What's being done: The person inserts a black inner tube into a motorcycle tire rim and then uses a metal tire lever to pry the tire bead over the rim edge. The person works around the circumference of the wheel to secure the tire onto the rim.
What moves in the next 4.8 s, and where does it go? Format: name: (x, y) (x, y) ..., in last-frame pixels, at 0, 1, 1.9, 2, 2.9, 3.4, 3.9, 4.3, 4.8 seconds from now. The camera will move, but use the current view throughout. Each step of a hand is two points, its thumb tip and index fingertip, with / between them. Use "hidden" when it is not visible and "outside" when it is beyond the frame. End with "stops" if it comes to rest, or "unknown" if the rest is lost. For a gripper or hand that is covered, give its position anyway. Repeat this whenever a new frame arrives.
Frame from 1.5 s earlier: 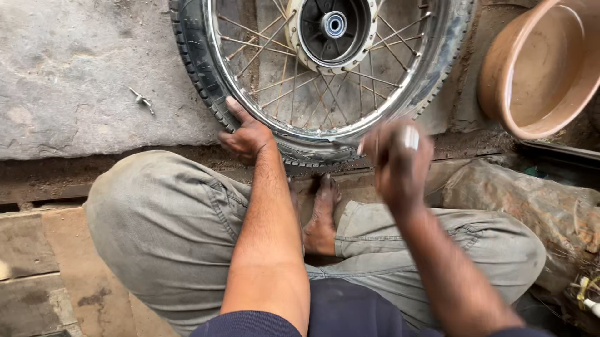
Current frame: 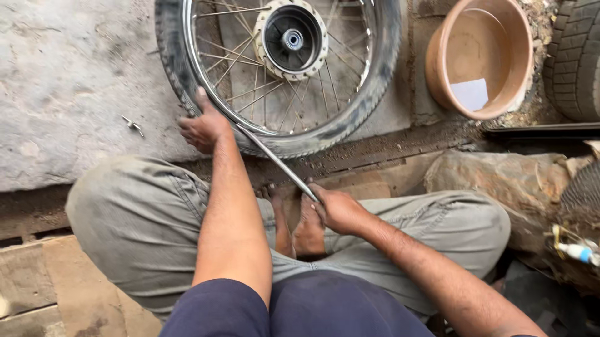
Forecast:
metal tire lever: (283, 168) (330, 89) (321, 91) (323, 104) (298, 188) (264, 173) (277, 155) (305, 134) (383, 110)
left hand: (201, 91)/(184, 120) (196, 92)/(181, 118) (200, 92)/(185, 119) (200, 91)/(186, 118) (200, 75)/(176, 94) (198, 66)/(172, 82) (202, 67)/(162, 80) (217, 83)/(153, 75) (205, 61)/(141, 38)
right hand: (314, 207)/(309, 189) (335, 73)/(363, 77) (330, 83)/(359, 79) (330, 99)/(344, 93) (308, 224)/(311, 198) (274, 213)/(281, 204) (303, 183)/(306, 177) (321, 175)/(319, 171) (403, 141)/(401, 118)

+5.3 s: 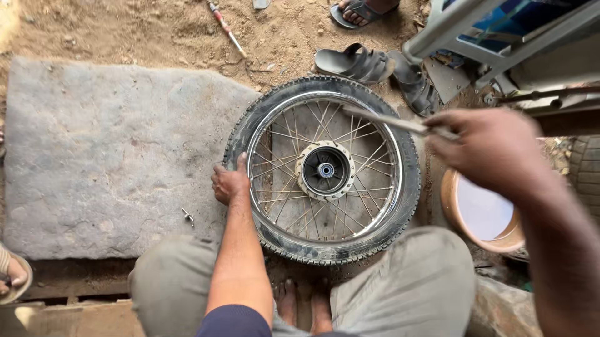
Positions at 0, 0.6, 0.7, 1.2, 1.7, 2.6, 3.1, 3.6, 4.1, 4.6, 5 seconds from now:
spoked motorcycle wheel with tire: (325, 170) (332, 179) (330, 176) (335, 184) (330, 166) (319, 177) (320, 178) (317, 182) (321, 180) (321, 195) (324, 192)
metal tire lever: (412, 126) (348, 59) (355, 54) (378, 107) (336, 161) (300, 198) (296, 197) (297, 197) (310, 194) (285, 235) (236, 268)
left hand: (244, 154)/(212, 166) (253, 156)/(223, 171) (251, 155)/(225, 171) (259, 159)/(232, 172) (263, 183)/(219, 170) (253, 198)/(209, 189) (250, 200)/(212, 191) (248, 206)/(211, 195) (254, 209)/(216, 200) (239, 194)/(216, 201) (243, 192)/(221, 202)
right hand: (428, 142)/(428, 127) (345, 61)/(348, 54) (367, 60)/(373, 53) (397, 114)/(402, 104) (339, 189)/(346, 194) (311, 202)/(317, 201) (305, 200)/(309, 199) (303, 200)/(311, 202) (332, 191)/(322, 195) (298, 237)/(290, 233) (224, 291)/(213, 298)

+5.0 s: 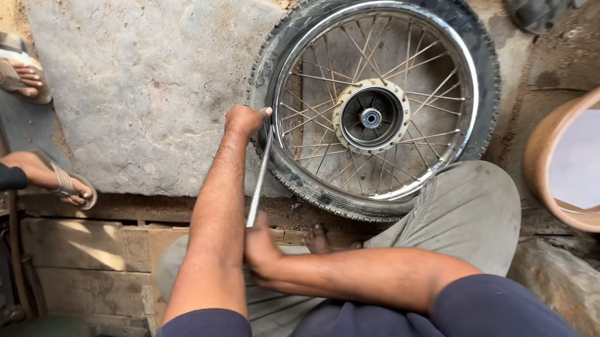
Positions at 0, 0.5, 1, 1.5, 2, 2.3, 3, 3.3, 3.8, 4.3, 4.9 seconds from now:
spoked motorcycle wheel with tire: (370, 118) (372, 119) (370, 126) (372, 106) (368, 118) (369, 119) (369, 116) (374, 111) (384, 124) (388, 137) (395, 147)
metal tire lever: (256, 198) (252, 169) (280, 200) (357, 154) (345, 160) (342, 162) (294, 211) (264, 177) (318, 213) (441, 89) outside
left hand: (272, 112)/(250, 120) (272, 109)/(253, 120) (270, 103)/(251, 115) (267, 90)/(251, 100) (262, 101)/(243, 106) (263, 101)/(243, 107) (270, 101)/(245, 107) (272, 96)/(248, 103) (279, 103)/(256, 112) (281, 113)/(249, 122) (284, 116)/(243, 124)
right hand: (241, 221)/(233, 223) (205, 244)/(198, 244) (270, 238)/(268, 231) (376, 172)/(388, 166) (366, 167)/(380, 166) (358, 167)/(369, 166) (295, 242)/(295, 234) (231, 257)/(232, 246) (314, 258)/(316, 249) (496, 129)/(486, 105) outside

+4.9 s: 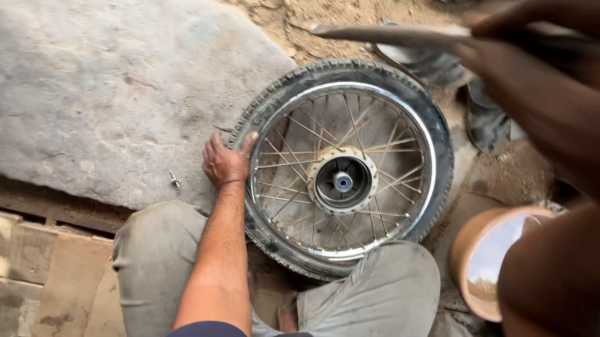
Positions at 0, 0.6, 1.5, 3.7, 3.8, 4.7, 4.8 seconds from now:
spoked motorcycle wheel with tire: (342, 182) (341, 164) (340, 146) hidden (347, 137) stops
metal tire lever: (441, 37) (429, 165) (377, 180) (330, 282) (331, 286) (306, 275) (305, 273)
left hand: (252, 129)/(207, 125) (256, 112)/(218, 114) (248, 100)/(218, 109) unknown
right hand: (422, 36)/(433, 22) (446, 133)/(433, 128) (430, 128)/(415, 138) (333, 336)/(329, 310) outside/(332, 310) (276, 308)/(269, 312) (278, 307)/(268, 310)

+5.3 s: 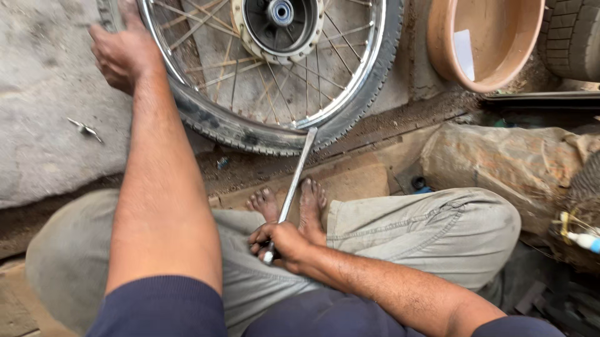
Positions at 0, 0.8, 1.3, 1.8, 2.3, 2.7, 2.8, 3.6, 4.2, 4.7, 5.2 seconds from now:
spoked motorcycle wheel with tire: (280, 13) (277, 17) (275, 18) (278, 25) (279, 20) (288, 29) (285, 35) (284, 39) (284, 38) (284, 34) (282, 38)
metal tire lever: (292, 192) (361, 81) outside (515, 87) (334, 93) (298, 87) (289, 94) (281, 90) (290, 87) (272, 141) (244, 172)
left hand: outside/(89, 24) outside/(90, 27) (160, 25)/(87, 27) (165, 24)/(95, 23) (161, 19)/(85, 24) (135, 22)/(105, 49) (141, 34)/(121, 57) (144, 35)/(111, 61) (135, 29)/(120, 58) (140, 26)/(130, 58) (146, 30)/(131, 56)
right hand: (260, 235)/(252, 238) (338, 109)/(330, 119) (561, 46)/(519, 72) (517, 39)/(488, 66) (335, 99)/(357, 100) (294, 91)/(315, 88) (284, 94)/(305, 91) (267, 99)/(294, 94) (313, 68)/(310, 85) (293, 154)/(295, 159) (210, 271)/(208, 270)

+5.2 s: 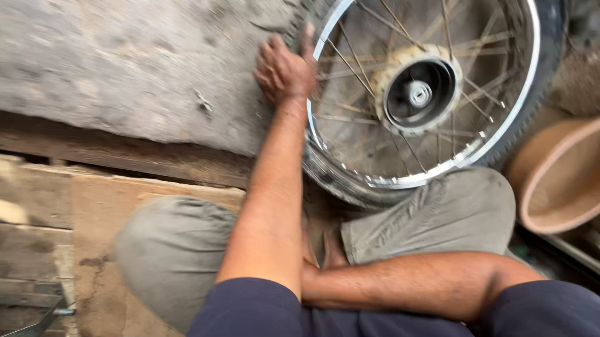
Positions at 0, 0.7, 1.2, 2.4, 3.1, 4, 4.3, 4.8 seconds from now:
spoked motorcycle wheel with tire: (418, 93) (403, 75) (415, 94) (422, 97) (426, 100) (430, 101) (432, 98) (418, 97)
metal tire lever: (327, 194) (276, 204) (323, 200) (413, 167) (402, 167) (431, 160) (421, 203) (330, 246)
left hand: (309, 29)/(275, 38) (281, 21)/(244, 17) (295, 68)/(253, 67) (301, 37)/(263, 30) (309, 36)/(268, 30) (318, 31)/(277, 20) (326, 26)/(289, 20) (322, 29)/(286, 19)
right hand: (253, 263)/(247, 259) (256, 246)/(260, 234) (319, 247)/(325, 236) (430, 168)/(441, 159) (413, 168)/(421, 160) (467, 157)/(448, 163) (449, 219)/(438, 224) (317, 275)/(308, 284)

